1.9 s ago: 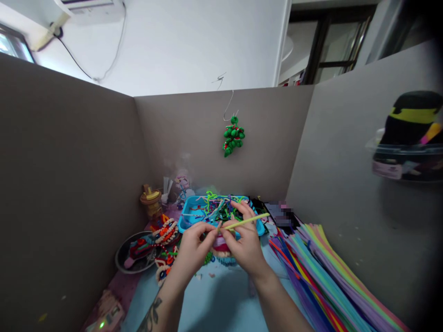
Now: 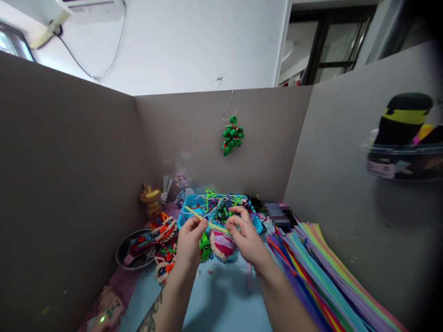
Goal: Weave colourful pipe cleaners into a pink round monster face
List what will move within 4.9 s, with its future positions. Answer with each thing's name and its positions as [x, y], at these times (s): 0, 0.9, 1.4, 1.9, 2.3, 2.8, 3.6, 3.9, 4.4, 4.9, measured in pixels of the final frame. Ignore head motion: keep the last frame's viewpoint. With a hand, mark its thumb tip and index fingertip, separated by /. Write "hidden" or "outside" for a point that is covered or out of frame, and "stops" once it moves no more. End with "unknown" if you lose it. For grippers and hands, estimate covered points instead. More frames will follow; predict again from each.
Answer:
pale yellow pipe cleaner: [206, 222] [207, 223] [208, 228] [209, 224] [208, 223] [212, 235] [213, 223] [216, 219] [231, 227] [230, 219]
pink round woven monster face: [222, 243] [222, 239] [225, 241] [226, 235] [223, 235] [225, 237] [221, 248] [226, 245] [228, 245] [224, 222]
left hand: [207, 220]/[204, 226] [212, 220]/[208, 226] [212, 225]/[212, 230] [215, 221]/[210, 227] [211, 221]/[207, 227] [219, 231]/[220, 236] [215, 223]/[209, 218] [222, 232]/[224, 229] [229, 232]/[232, 233] [221, 231]/[226, 229]
right hand: [229, 223]/[226, 230] [228, 222]/[229, 228] [228, 220]/[229, 231] [232, 217]/[230, 225] [235, 215]/[231, 213] [223, 227]/[220, 227] [224, 227]/[223, 232] [226, 222]/[226, 227] [226, 224]/[224, 229] [235, 214]/[232, 218]

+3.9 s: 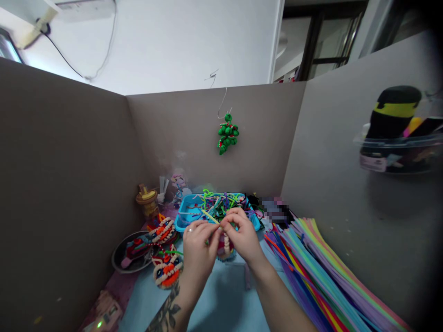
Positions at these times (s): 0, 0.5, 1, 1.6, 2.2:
pale yellow pipe cleaner: [213, 219] [228, 226] [226, 218] [233, 220] [226, 220]
pink round woven monster face: [223, 244] [225, 244] [221, 222] [226, 239] [225, 242]
right hand: [223, 221]/[222, 226] [222, 223]/[221, 228] [231, 212]/[229, 217] [234, 216]/[236, 223] [224, 222]/[221, 222]

